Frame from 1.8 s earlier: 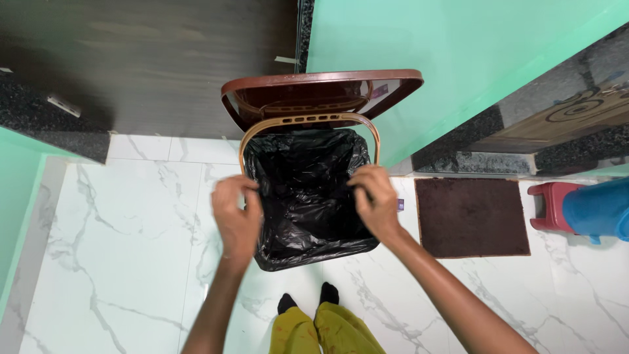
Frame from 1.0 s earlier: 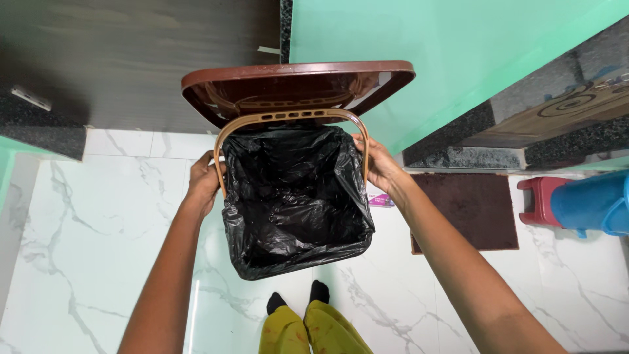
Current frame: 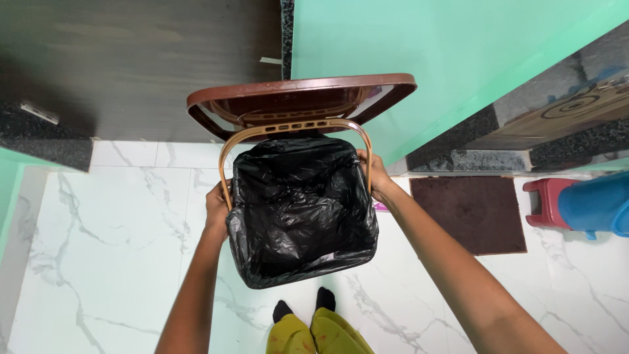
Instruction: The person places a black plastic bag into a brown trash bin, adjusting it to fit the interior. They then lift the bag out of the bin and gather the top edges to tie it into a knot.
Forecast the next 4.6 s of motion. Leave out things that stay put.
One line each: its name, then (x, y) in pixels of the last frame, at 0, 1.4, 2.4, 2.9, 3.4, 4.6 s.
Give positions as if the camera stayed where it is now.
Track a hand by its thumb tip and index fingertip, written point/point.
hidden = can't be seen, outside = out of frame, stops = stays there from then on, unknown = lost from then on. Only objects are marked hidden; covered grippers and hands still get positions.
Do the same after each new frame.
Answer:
black plastic trash bag: (301, 209) (299, 216) (294, 206) (290, 203) stops
left hand: (241, 191)/(239, 181) (242, 267)/(248, 259) (239, 265)/(229, 248) (237, 266)/(244, 258) (250, 266)/(248, 259) (276, 261)/(278, 263)
right hand: (345, 159)/(343, 155) (365, 235)/(359, 229) (366, 244)/(366, 237) (364, 243)/(363, 242) (358, 245)/(358, 241) (327, 267)/(318, 259)

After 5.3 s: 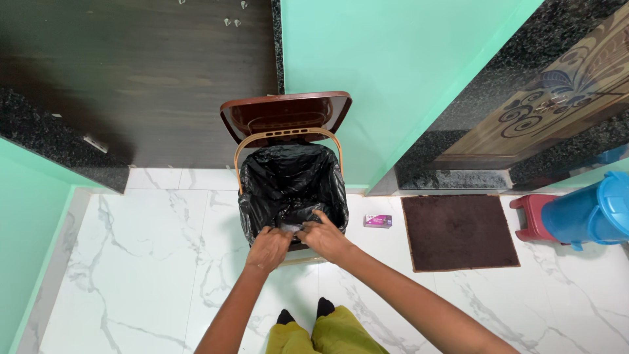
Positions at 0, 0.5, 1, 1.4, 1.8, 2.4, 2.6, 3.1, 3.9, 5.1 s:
left hand: (283, 243)/(286, 237) (267, 246)/(270, 245) (270, 247)/(274, 244) (281, 226)/(272, 205) (274, 225)/(259, 204) (273, 223)/(253, 202) (276, 222)/(257, 201) (273, 222)/(256, 201) (273, 228)/(256, 208) (273, 227)/(255, 206)
right hand: (311, 238)/(306, 237) (330, 239)/(331, 234) (337, 236)/(326, 225) (320, 227)/(327, 198) (321, 219)/(331, 189) (327, 215)/(342, 188) (327, 216)/(341, 188) (327, 217)/(340, 190) (331, 216)/(345, 191) unknown

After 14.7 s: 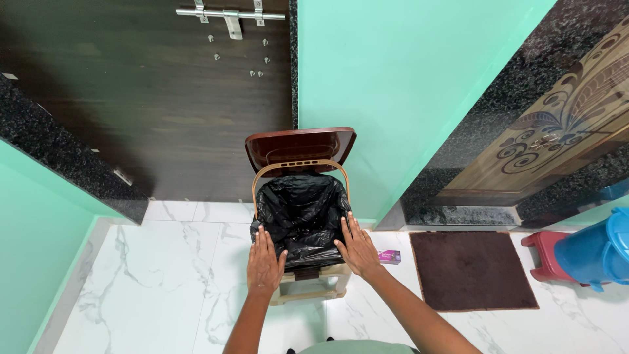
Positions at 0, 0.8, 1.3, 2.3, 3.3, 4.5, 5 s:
left hand: (285, 250)/(265, 231) (286, 256)/(265, 237) (287, 254)/(267, 234) (282, 266)/(286, 260) (303, 273)/(301, 247) (280, 267)/(262, 243) (278, 264)/(260, 244)

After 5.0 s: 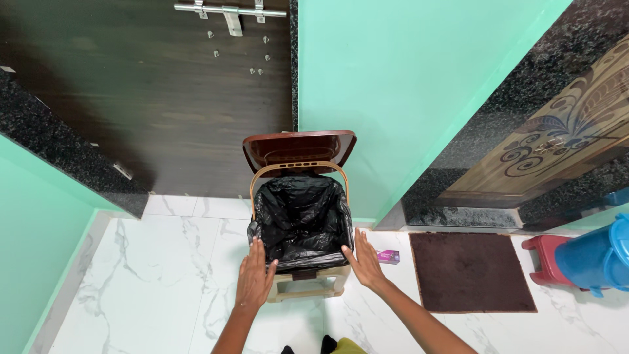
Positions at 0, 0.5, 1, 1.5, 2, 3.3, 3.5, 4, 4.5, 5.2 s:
left hand: (275, 260)/(258, 240) (273, 258)/(256, 239) (271, 253)/(253, 237) (291, 253)/(281, 231) (289, 271)/(283, 244) (279, 247)/(256, 227) (282, 254)/(264, 236) (292, 267)/(285, 253) (272, 265)/(280, 254) (278, 264)/(282, 264)
right hand: (343, 247)/(359, 227) (346, 240)/(359, 226) (342, 240)/(352, 226) (307, 259)/(307, 233) (324, 265)/(323, 234) (311, 284)/(307, 253) (319, 278)/(314, 250) (304, 271)/(300, 253) (339, 258)/(325, 249) (328, 259)/(318, 251)

